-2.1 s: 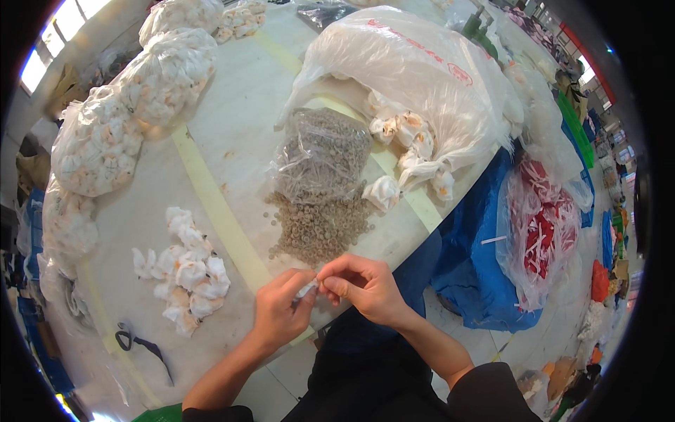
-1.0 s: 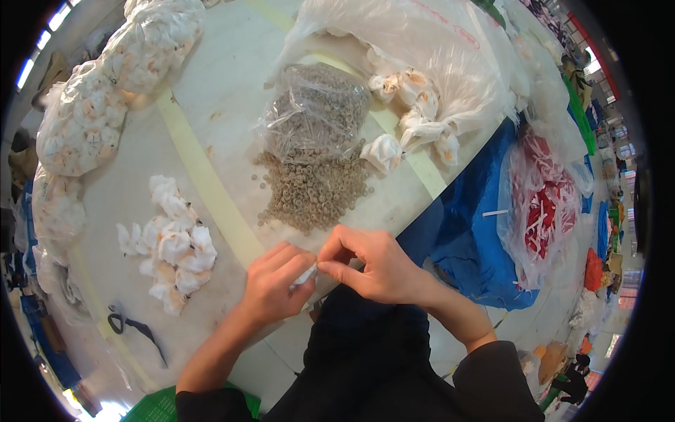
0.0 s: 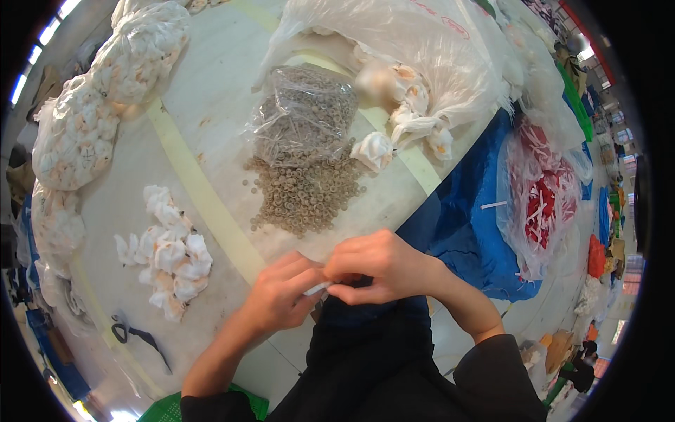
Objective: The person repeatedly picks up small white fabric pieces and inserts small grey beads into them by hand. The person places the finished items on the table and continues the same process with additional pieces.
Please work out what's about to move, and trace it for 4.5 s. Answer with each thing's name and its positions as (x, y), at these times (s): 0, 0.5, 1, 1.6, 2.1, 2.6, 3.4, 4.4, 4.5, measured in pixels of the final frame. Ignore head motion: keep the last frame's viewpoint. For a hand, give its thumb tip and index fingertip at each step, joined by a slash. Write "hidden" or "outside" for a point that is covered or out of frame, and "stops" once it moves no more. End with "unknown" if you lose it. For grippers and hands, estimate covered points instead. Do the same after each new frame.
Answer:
small white plush fabric piece: (315, 288) (299, 258) (295, 266) (299, 252) (304, 253) (309, 250) (305, 242) (296, 247) (294, 247)
left hand: (314, 287)/(324, 274) (291, 263)/(303, 251) (291, 265)/(292, 253) (293, 257)/(292, 243) (289, 259)/(293, 251) (287, 260)/(290, 249) (295, 257)/(294, 248) (281, 245)/(280, 227) (279, 243)/(280, 228)
right hand: (337, 288)/(336, 278) (342, 264)/(340, 262) (331, 255)/(319, 240) (312, 265)/(302, 225) (318, 258)/(305, 227) (324, 257)/(312, 224) (312, 257)/(316, 250) (310, 266)/(315, 258) (312, 259)/(318, 251)

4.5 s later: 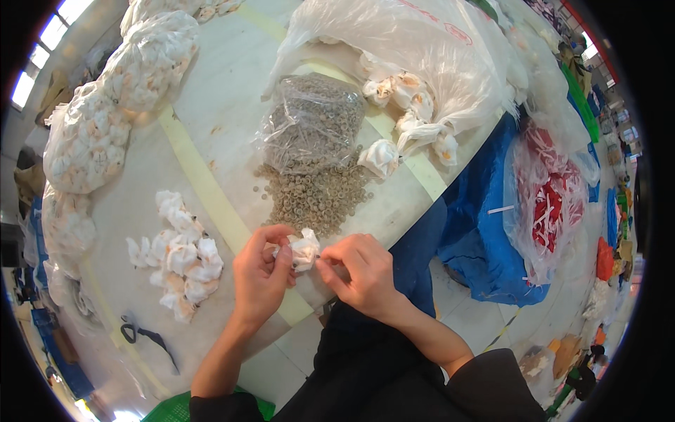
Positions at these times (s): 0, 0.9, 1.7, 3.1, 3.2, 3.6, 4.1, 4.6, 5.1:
small white plush fabric piece: (303, 251) (304, 282) (274, 260) (284, 267) (288, 266) (292, 267) (302, 263) (293, 257) hidden
left hand: (288, 248)/(289, 233) (313, 279)/(306, 279) (275, 254)/(275, 261) (287, 261)/(296, 259) (288, 260)/(295, 260) (295, 258)/(297, 264) (311, 259)/(309, 252) (287, 262)/(288, 251) (184, 253)/(171, 232)
right hand: (319, 263)/(325, 256) (315, 269)/(321, 263) (297, 187)/(294, 177) (295, 254)/(286, 248) (296, 253)/(292, 244) (303, 258)/(302, 248) (311, 257)/(313, 248) (341, 256)/(341, 247) (438, 233)/(433, 220)

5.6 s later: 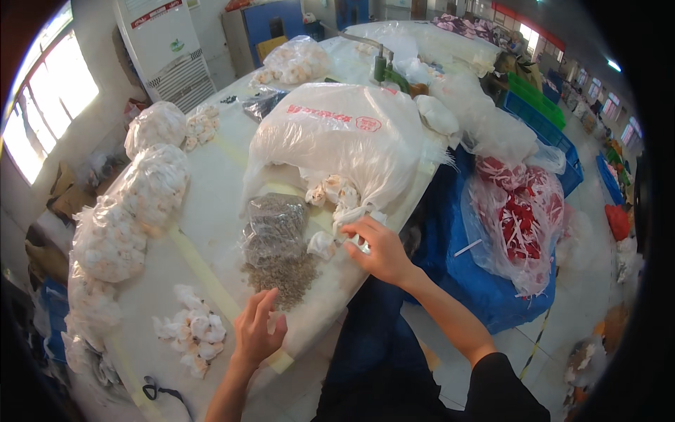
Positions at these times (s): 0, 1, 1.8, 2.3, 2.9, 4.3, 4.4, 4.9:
small white plush fabric piece: (323, 245) (288, 311) (281, 313) (282, 310) (273, 303) (276, 328) stops
left hand: (279, 317)/(274, 291) (295, 333)/(272, 300) (284, 327)/(273, 303) (277, 327)/(275, 316) (271, 322)/(254, 298) (279, 325)/(280, 325) stops
right hand: (347, 246)/(346, 232) (284, 301)/(302, 308) (282, 305)/(288, 309) (283, 305)/(288, 308) (283, 313)/(289, 310) (304, 271)/(303, 264) (303, 270)/(304, 264) (291, 289)/(296, 285)

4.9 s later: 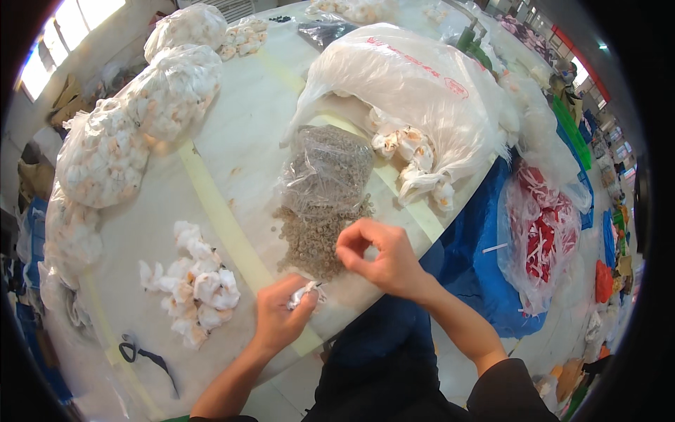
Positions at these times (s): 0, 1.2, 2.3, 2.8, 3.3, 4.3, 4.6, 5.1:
small white plush fabric piece: (306, 295) (307, 298) (307, 298) (308, 302) (311, 300) (313, 305) (310, 303) (311, 279)
left hand: (313, 292)/(313, 294) (317, 292)/(314, 294) (317, 299)/(318, 295) (317, 301)/(320, 295) (319, 298)/(319, 293) (320, 303)/(320, 293) (318, 299)/(320, 291) (306, 294)/(306, 278)
right hand: (339, 253)/(344, 250) (325, 291)/(324, 280) (328, 294)/(319, 291) (327, 291)/(320, 288) (330, 294)/(331, 285) (330, 298)/(326, 288) (333, 298)/(328, 291) (325, 292)/(330, 285)

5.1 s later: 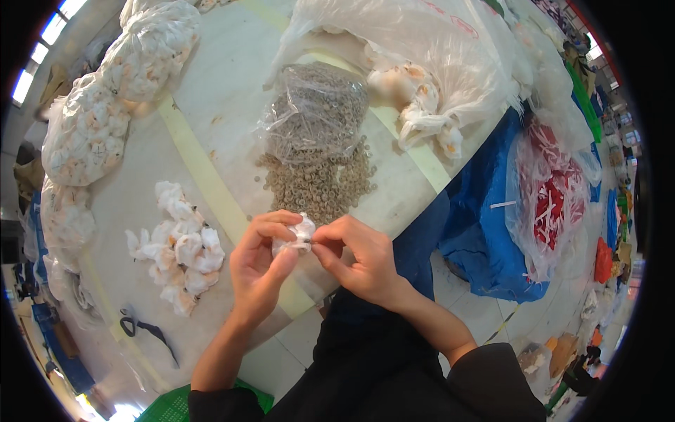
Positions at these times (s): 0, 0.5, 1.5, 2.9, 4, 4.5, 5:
small white plush fabric piece: (298, 234) (292, 233) (300, 267) (295, 241) (297, 252) (305, 254) (300, 270)
left hand: (293, 252)/(292, 233) (293, 248)/(290, 231) (326, 269)/(317, 255) (298, 234)/(303, 231) (306, 249)/(309, 242) (310, 254)/(312, 244) (295, 260)/(297, 247)
right hand: (315, 248)/(320, 240) (306, 252)/(315, 245) (318, 257)/(324, 262) (317, 192)/(320, 188) (315, 245)/(319, 238) (318, 250)/(325, 243) (321, 257)/(323, 248)

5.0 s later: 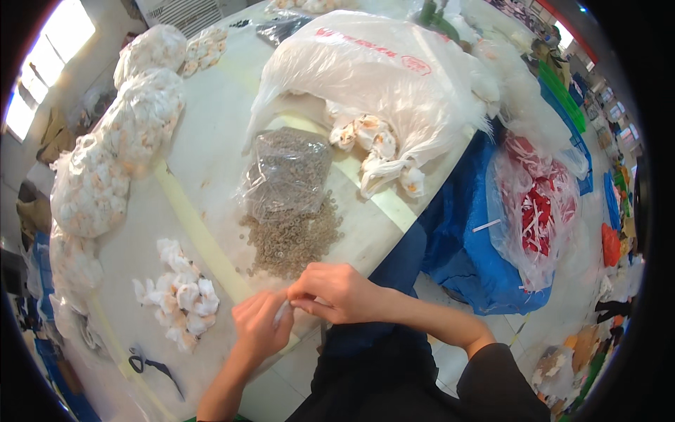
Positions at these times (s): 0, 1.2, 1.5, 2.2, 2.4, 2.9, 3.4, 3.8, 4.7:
small white plush fabric piece: hidden (346, 153) (345, 152) (299, 283) (299, 286) (302, 307) (292, 306) (288, 301) (284, 286)
left hand: (279, 303)/(279, 293) (276, 282)/(279, 264) (275, 291)/(279, 275) (286, 301)/(287, 285) (275, 298)/(274, 276) (310, 315)/(304, 293) (283, 305)/(274, 289) (282, 305)/(277, 270) (280, 305)/(279, 292)
right hand: (298, 300)/(299, 292) (344, 162)/(353, 148) (351, 166)/(356, 151) (308, 285)/(309, 281) (313, 285)/(311, 286) (301, 285)/(298, 288) (297, 281)/(292, 273) (292, 294)/(288, 271) (300, 298)/(310, 292)

